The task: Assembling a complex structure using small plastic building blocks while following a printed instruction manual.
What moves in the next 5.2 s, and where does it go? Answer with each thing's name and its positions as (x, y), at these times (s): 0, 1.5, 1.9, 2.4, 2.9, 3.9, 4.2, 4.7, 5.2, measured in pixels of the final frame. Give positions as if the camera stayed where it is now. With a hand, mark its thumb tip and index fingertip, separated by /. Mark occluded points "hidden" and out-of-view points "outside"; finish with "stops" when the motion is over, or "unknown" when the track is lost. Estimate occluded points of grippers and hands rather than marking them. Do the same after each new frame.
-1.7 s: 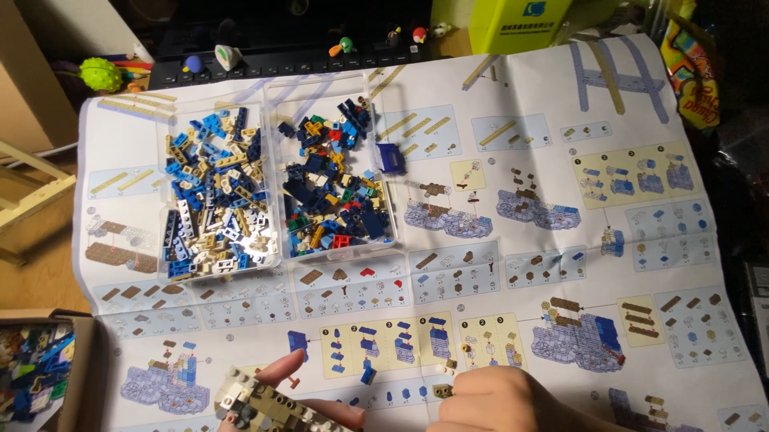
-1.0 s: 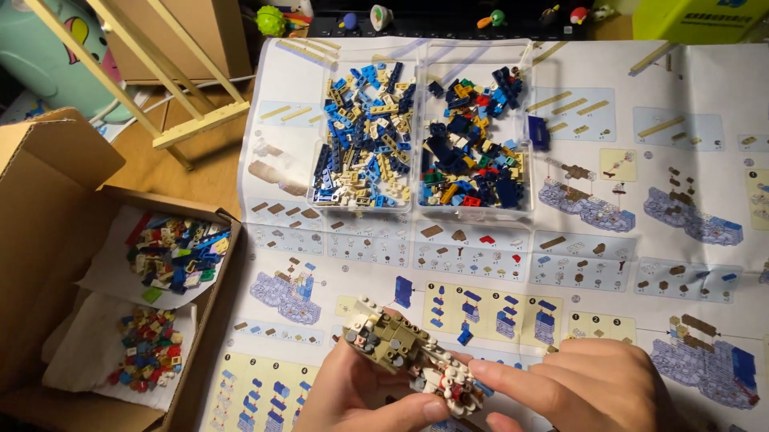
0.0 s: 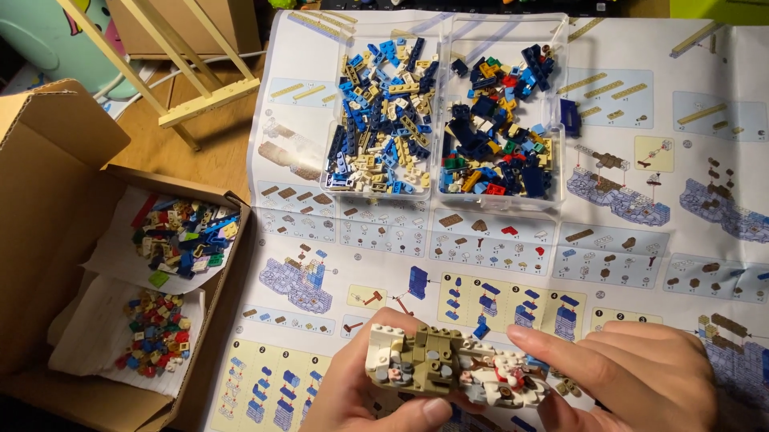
white and olive block assembly: (454, 366) (534, 387) (469, 397) (454, 363) (463, 376) (522, 400) (523, 411) (500, 388) (477, 388)
left hand: (446, 396)/(434, 352) outside/(508, 421) (498, 409)/(504, 375) (462, 398)/(434, 353) (469, 410)/(455, 355) outside/(488, 408) (484, 428)/(491, 421) (456, 426)/(479, 391) (462, 414)/(480, 371)
right hand: (532, 393)/(517, 330) (543, 415)/(543, 381) (526, 375)/(521, 370) (518, 401)/(506, 335) (530, 410)/(520, 345) (563, 408)/(546, 364) (578, 427)/(549, 376) (558, 388)/(524, 343) (557, 390)/(528, 339)

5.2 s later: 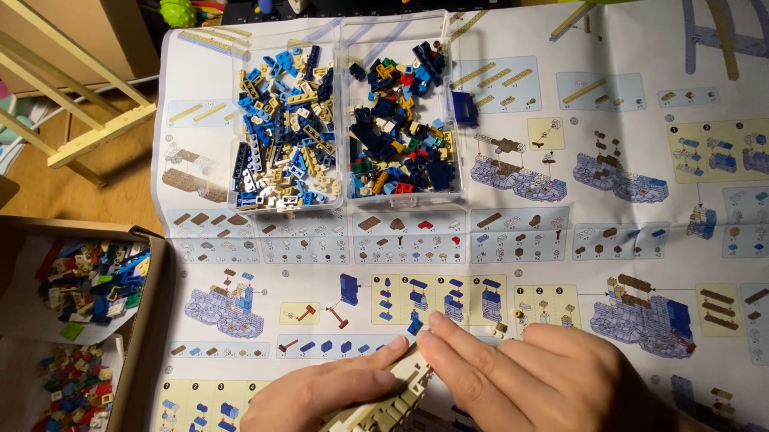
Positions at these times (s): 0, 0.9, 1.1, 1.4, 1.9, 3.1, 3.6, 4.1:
white and olive block assembly: (387, 398) (362, 390) (360, 389) (365, 391) (370, 387) (390, 375) hidden hidden
small dark plastic piece: hidden hidden hidden (522, 387) (522, 377) (564, 222) hidden hidden
left hand: (379, 426)/(397, 378) (385, 406)/(360, 369) (387, 405)/(362, 367) (389, 417)/(361, 370) (393, 424)/(361, 363) (320, 384)/(385, 334) (438, 301)/(482, 293) (401, 303)/(451, 287)
right hand: (452, 388)/(430, 340) (432, 412)/(429, 353) (435, 414)/(428, 347) (420, 419)/(434, 350) (427, 428)/(444, 358) (471, 216)/(465, 196) (313, 108)/(317, 114) (299, 95)/(302, 92)

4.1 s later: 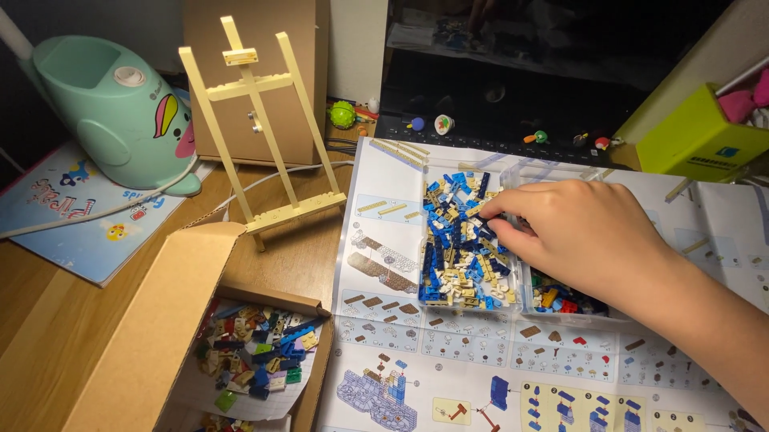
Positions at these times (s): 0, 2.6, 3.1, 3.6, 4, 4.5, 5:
white and olive block assembly: hidden hidden hidden hidden outside outside (649, 405)
tiny white block: hidden hidden hidden (604, 233) (759, 378) (731, 377) (761, 363)
small dark plastic piece: hidden hidden hidden (716, 220) outside outside outside
right hand: (501, 223)/(487, 215) (484, 190)/(472, 194) (472, 191)/(479, 196) (618, 239)/(626, 244) outside/(762, 380) (743, 391)/(734, 385) outside/(759, 368)

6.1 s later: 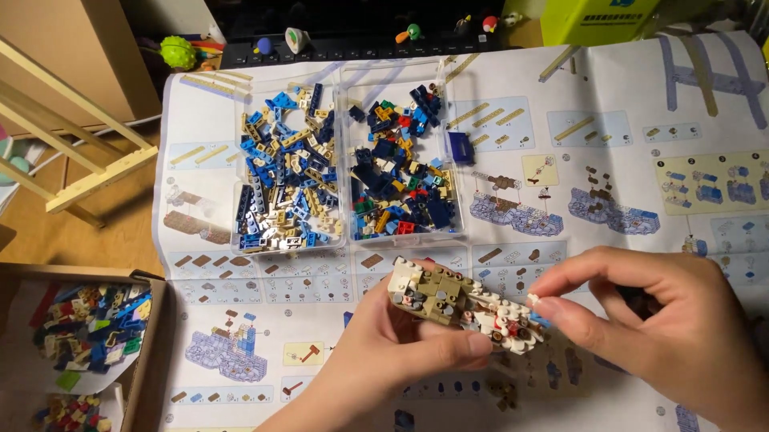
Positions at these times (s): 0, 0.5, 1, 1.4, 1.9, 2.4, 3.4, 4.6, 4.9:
white and olive block assembly: (464, 307) (456, 314) (453, 314) (445, 312) (444, 312) (441, 309) (439, 310) (440, 338) (437, 362)
tiny white block: (533, 299) (523, 309) (510, 314) (501, 313) (500, 315) hidden hidden hidden hidden
small dark plastic piece: (634, 299) (622, 303) (614, 309) (606, 311) (604, 317) hidden hidden hidden hidden
left hand: (484, 344)/(469, 296) (476, 355)/(456, 294) (479, 358)/(455, 304) (479, 353)/(454, 296) (472, 343)/(449, 294) (466, 340)/(434, 293) (468, 336)/(430, 296) (472, 360)/(447, 311) (472, 389)/(454, 340)
right hand: (545, 310)/(539, 302) (535, 318)/(527, 309) (519, 322)/(520, 314) (511, 323)/(511, 311) (503, 325)/(504, 314) (496, 332)/(503, 319) (498, 331)/(505, 323) (501, 346)/(504, 336) (509, 366)/(508, 351)

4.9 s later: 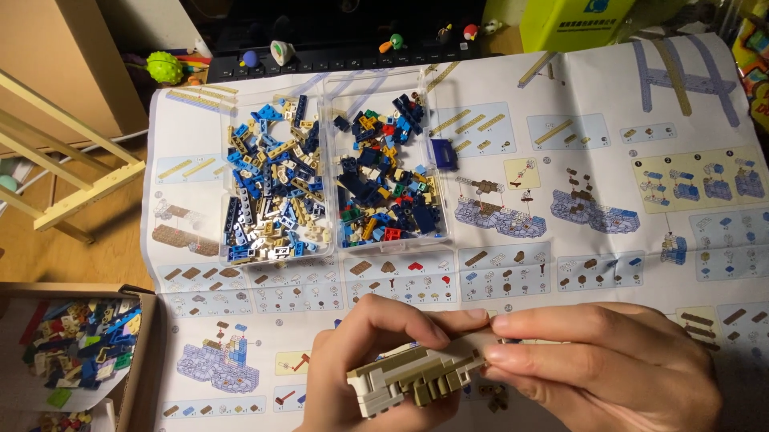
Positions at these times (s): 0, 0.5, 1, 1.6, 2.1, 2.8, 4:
white and olive block assembly: (423, 371) (421, 347) (419, 359) (424, 378) (425, 366) (417, 343) (416, 341)
left hand: (457, 397)/(438, 348) (465, 372)/(431, 325) (458, 379)/(426, 330) (446, 403)/(432, 350) (446, 400)/(433, 336) (455, 357)/(442, 315) (456, 352)/(440, 321)
right hand: (495, 372)/(494, 357) (493, 345)/(485, 330) (480, 341)/(477, 334) (486, 373)/(480, 306) (489, 370)/(475, 319) (485, 345)/(477, 323) (481, 338)/(479, 325)

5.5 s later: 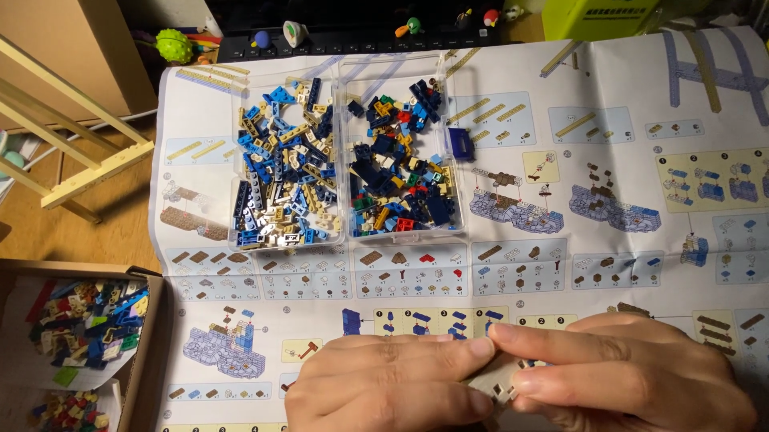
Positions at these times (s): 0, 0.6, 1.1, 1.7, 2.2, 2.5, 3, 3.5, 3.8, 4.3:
white and olive block assembly: (495, 384) (460, 393) (498, 393) (486, 413) (476, 410) (481, 412) (479, 407) (463, 398) (454, 398) (451, 363)
small dark plastic piece: hidden hidden (650, 387) hidden hidden hidden hidden hidden hidden (583, 343)
left hand: (445, 416)/(478, 402) (455, 401)/(480, 372) (484, 425)/(495, 402) outside/(488, 405) outside/(496, 390) (465, 429)/(496, 390) (477, 427)/(488, 392) (481, 417)/(490, 386) (476, 402)/(482, 378) (499, 394)/(470, 323)
right hand: (534, 408)/(523, 380) (520, 369)/(505, 358) (525, 403)/(563, 340) (612, 415)/(525, 380) outside/(529, 365) outside/(526, 369) (612, 401)/(524, 377) (593, 424)/(523, 402) (577, 429)/(528, 409) (522, 334)/(511, 361)

